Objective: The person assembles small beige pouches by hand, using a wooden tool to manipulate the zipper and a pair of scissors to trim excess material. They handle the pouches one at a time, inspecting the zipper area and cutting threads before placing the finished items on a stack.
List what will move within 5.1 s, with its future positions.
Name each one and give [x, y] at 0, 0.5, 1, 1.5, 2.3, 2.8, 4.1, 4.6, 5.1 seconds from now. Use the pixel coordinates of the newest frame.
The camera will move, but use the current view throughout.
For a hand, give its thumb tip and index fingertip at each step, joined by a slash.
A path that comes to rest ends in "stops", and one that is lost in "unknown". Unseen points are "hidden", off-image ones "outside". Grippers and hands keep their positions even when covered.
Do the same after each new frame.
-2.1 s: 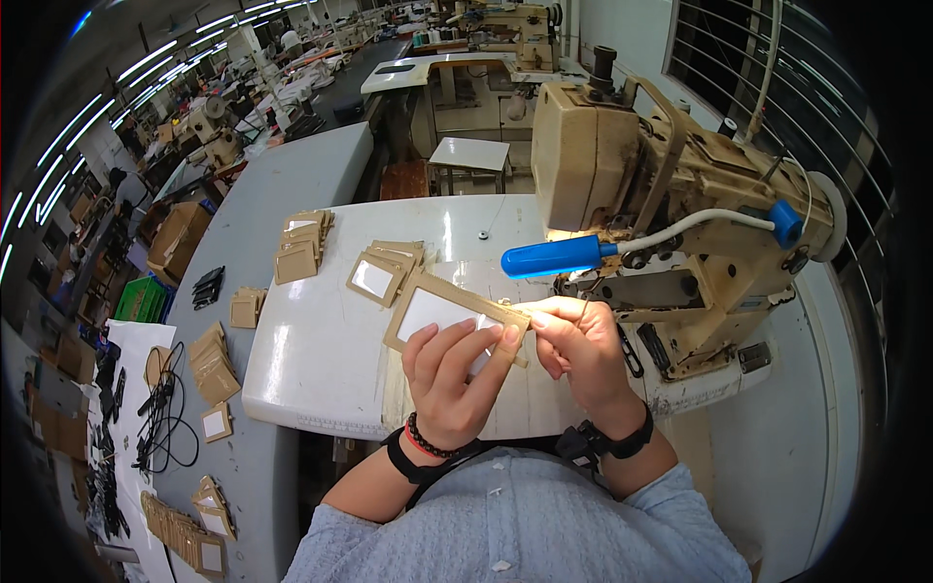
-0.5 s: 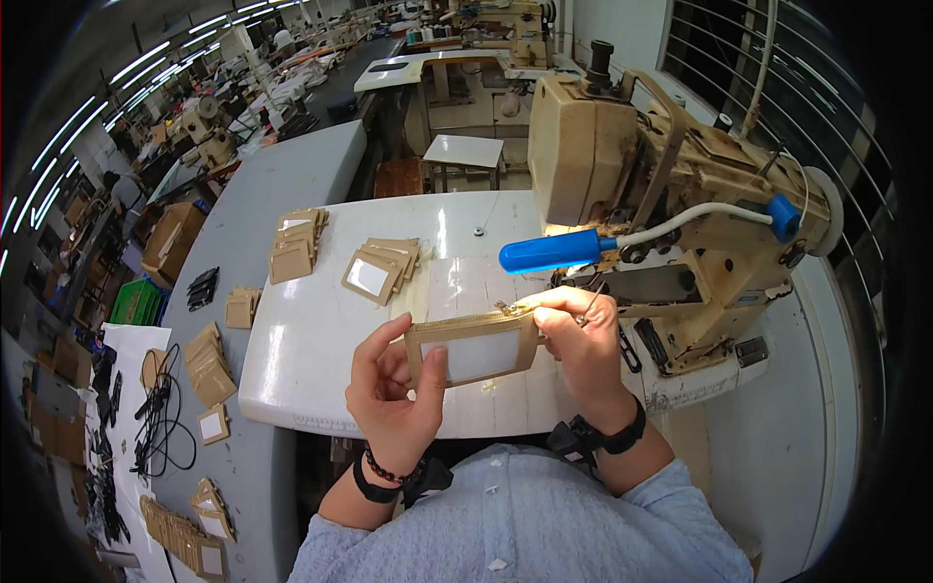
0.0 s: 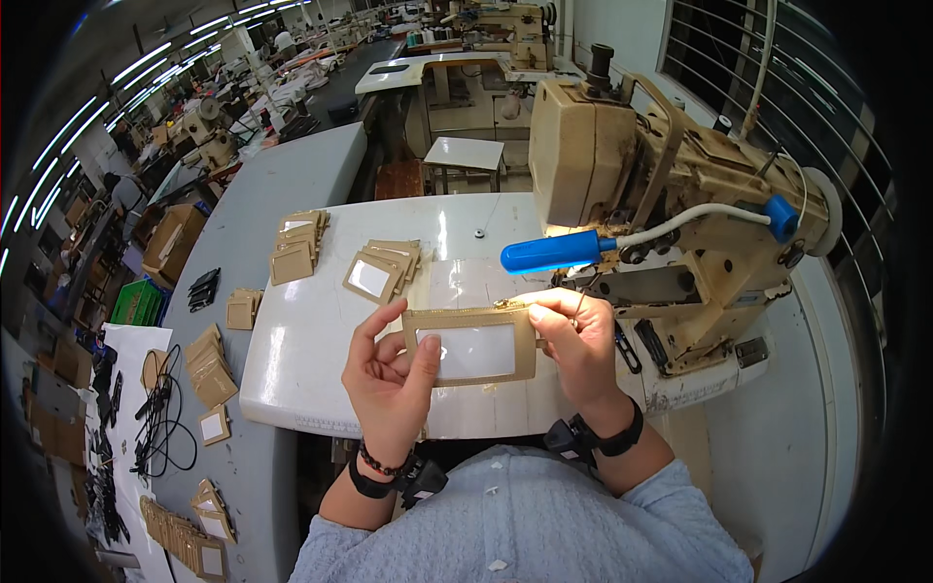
beige zip pouch with window: [471, 347] [470, 345] [479, 349] [480, 351] [465, 362] [424, 391] [418, 407] [422, 409] [417, 404]
wooden-handled awl: [574, 322] [579, 298] [590, 313] [594, 315] [594, 335] [571, 377] [503, 378] [484, 375] [497, 360]
left hand: [431, 342]/[399, 304] [430, 330]/[409, 295] [437, 328]/[423, 293] [439, 327]/[425, 291] [432, 345]/[421, 318] [398, 385]/[387, 368] [394, 403]/[383, 385] [397, 405]/[385, 382] [392, 403]/[376, 380]
right hand: [538, 314]/[511, 305] [543, 313]/[523, 317] [553, 315]/[528, 312] [552, 318]/[534, 329] [568, 338]/[565, 348] [559, 383]/[561, 380] [489, 387]/[486, 368] [470, 383]/[471, 359] [466, 370]/[475, 352]

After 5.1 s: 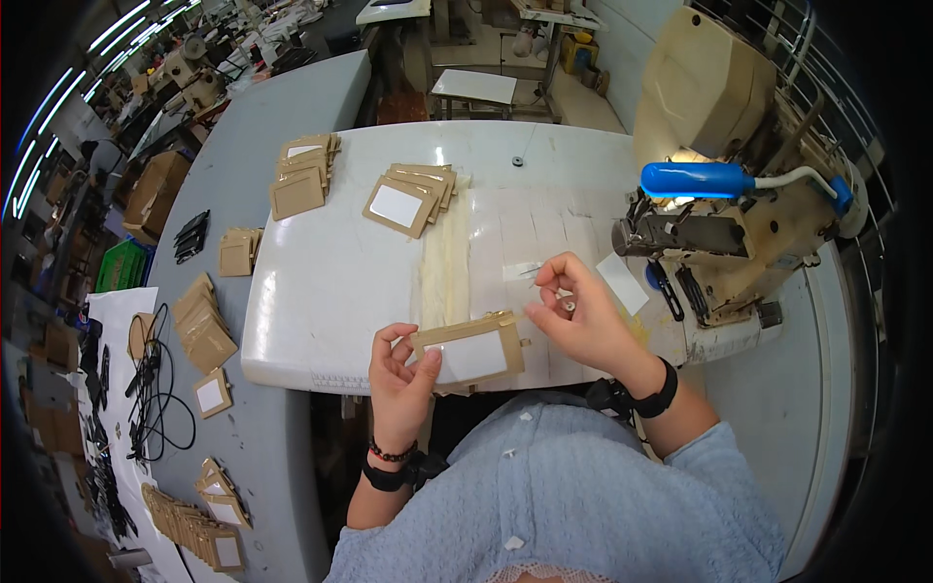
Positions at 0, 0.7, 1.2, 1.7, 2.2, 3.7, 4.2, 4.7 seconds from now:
beige zip pouch with window: [468, 353] [492, 345] [273, 428] [241, 549] [255, 561] stops
beige zip pouch with window: [224, 510] [224, 510] [224, 510] [224, 510] [223, 509] [492, 331] [540, 326] [549, 336]
wooden-handled awl: [563, 300] hidden hidden hidden hidden hidden [602, 294] [620, 304]
left hand: [436, 353]/[414, 326] [454, 353]/[434, 328] [270, 442]/[253, 430] [241, 561]/[229, 566] [236, 485]/[221, 482] [454, 322]/[444, 301] [509, 333]/[500, 299] [515, 348]/[506, 305]
right hand: [528, 311]/[537, 290] [528, 335]/[537, 337] [531, 310]/[514, 295] [560, 307]/[552, 307] [570, 312]/[562, 311] [575, 307]/[556, 303] [566, 302]/[555, 299] [577, 312]/[565, 304]

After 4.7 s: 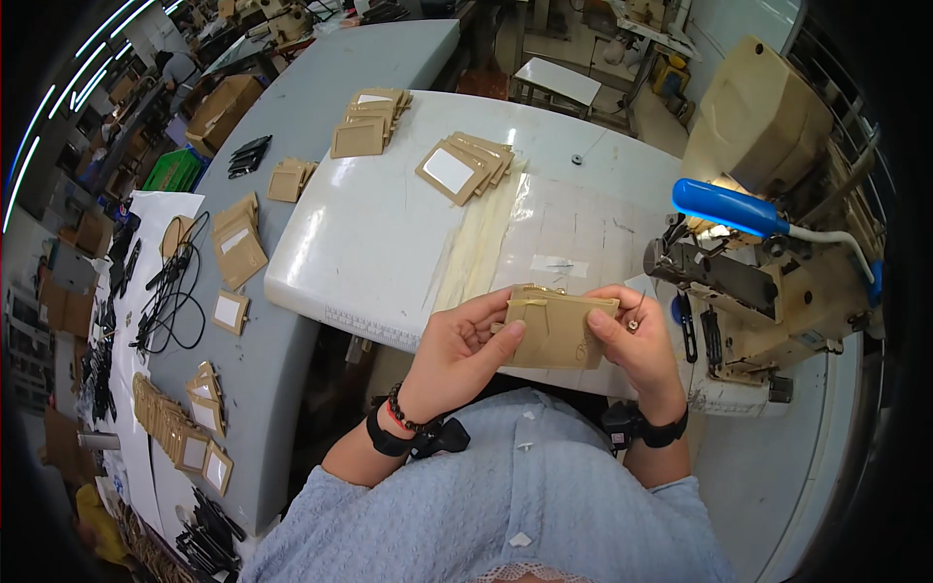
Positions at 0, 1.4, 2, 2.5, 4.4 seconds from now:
beige zip pouch with window: [555, 329] [535, 334] [537, 333] [539, 327] [530, 334]
wooden-handled awl: [634, 321] [558, 331] [536, 303] [667, 341] [666, 325]
left hand: [519, 330]/[524, 288] [522, 328]/[524, 297] [523, 320]/[530, 298] [515, 314]/[522, 289] [503, 302]/[506, 291]
right hand: [590, 315]/[581, 305] [540, 312]/[542, 296] [532, 304]/[540, 299] [649, 338]/[653, 336] [660, 344]/[664, 314]

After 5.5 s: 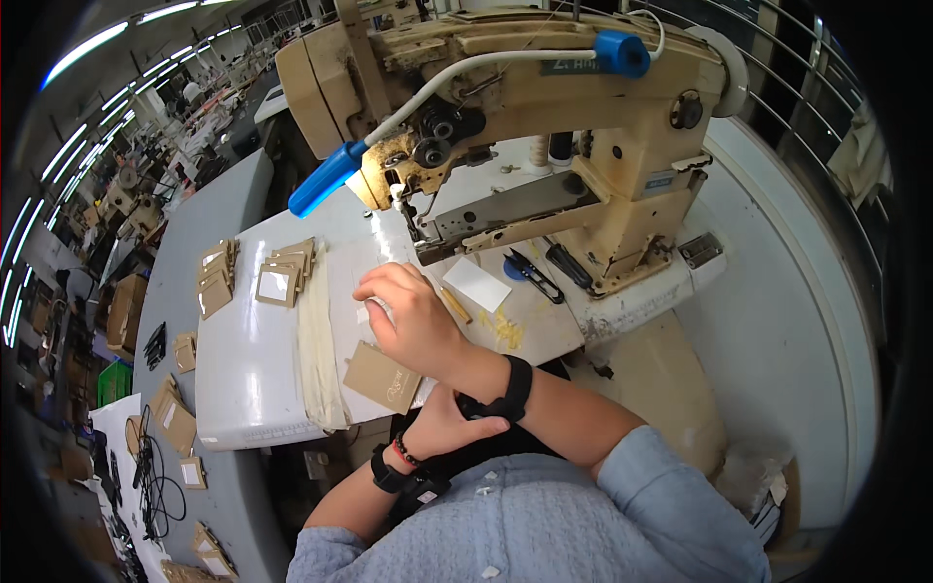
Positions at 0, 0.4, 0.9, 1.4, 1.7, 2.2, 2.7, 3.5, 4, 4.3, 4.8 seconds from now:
left hand: [510, 428]/[498, 375] [500, 416]/[489, 388] [496, 397]/[483, 374] [483, 395]/[473, 376] [497, 398]/[488, 378] [514, 395]/[502, 380] [368, 281]/[370, 268] [372, 270]/[376, 254] [353, 267]/[359, 253] [337, 270]/[341, 257] [338, 271]/[346, 257]
right hand: [376, 305]/[365, 300] [409, 326]/[394, 317] [424, 286]/[415, 282] [442, 312]/[431, 299] [420, 301]/[413, 296] [424, 301]/[419, 295] [377, 389]/[383, 380] [382, 390]/[377, 379] [389, 360]/[390, 356] [379, 382]/[382, 378] [369, 399]/[379, 398]

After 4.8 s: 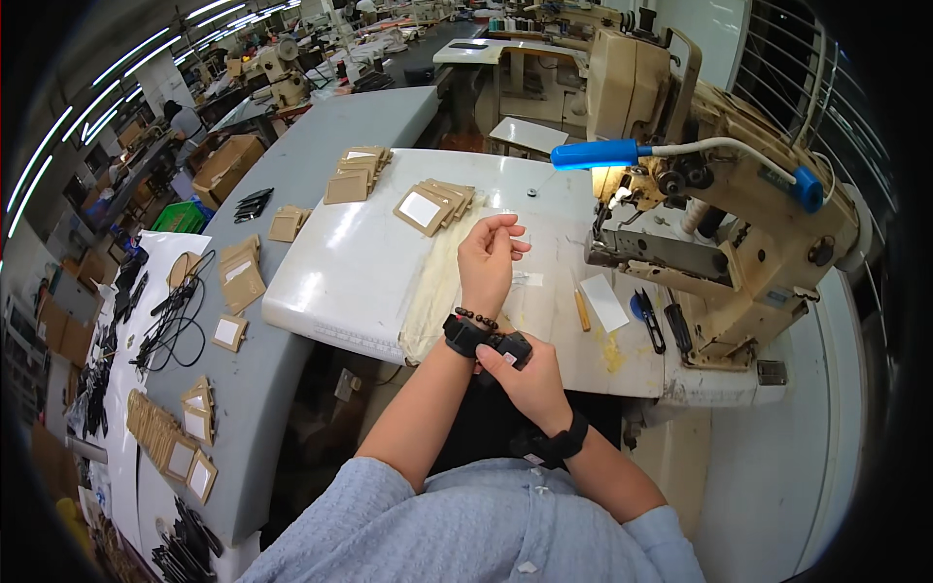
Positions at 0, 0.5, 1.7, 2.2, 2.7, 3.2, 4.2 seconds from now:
left hand: [504, 228]/[516, 220] [515, 237]/[527, 227] [578, 373]/[584, 370] [599, 324]/[600, 320] [583, 380]/[589, 370] [574, 402]/[589, 387] [578, 394]/[594, 381]
right hand: [481, 350]/[484, 354] [482, 358]/[482, 361] [521, 331]/[536, 317] [507, 342]/[519, 328] [506, 338]/[516, 320] [506, 341]/[519, 323] [513, 334]/[525, 317]

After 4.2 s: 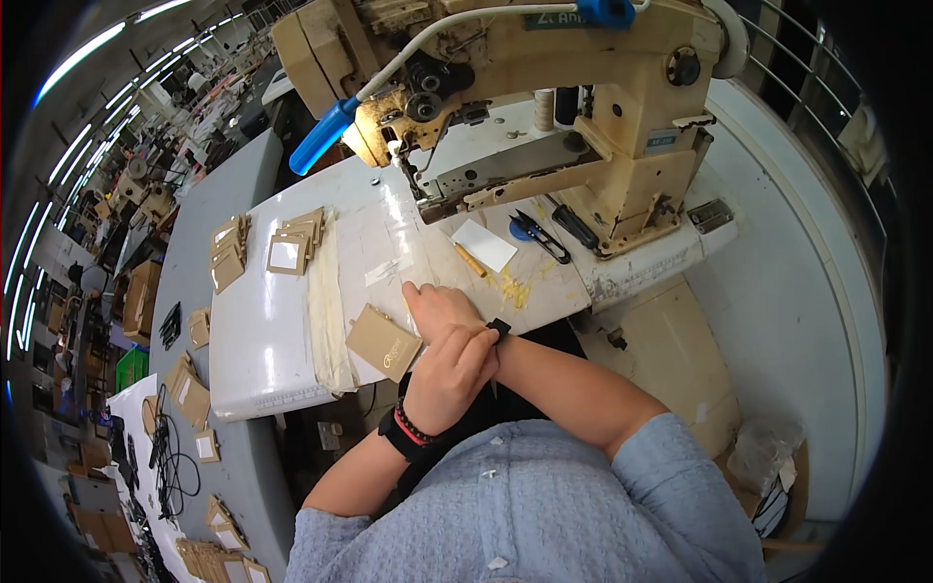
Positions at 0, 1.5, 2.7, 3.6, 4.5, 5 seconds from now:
left hand: [488, 352]/[492, 333] [478, 314]/[484, 307] [473, 302]/[470, 296] [477, 361]/[489, 345] [500, 383]/[492, 343] [510, 390]/[503, 366]
right hand: [418, 320]/[420, 299] [416, 325]/[416, 309] [407, 330]/[411, 316] [421, 325]/[421, 304] [410, 286]/[409, 283] [410, 288]/[406, 279]

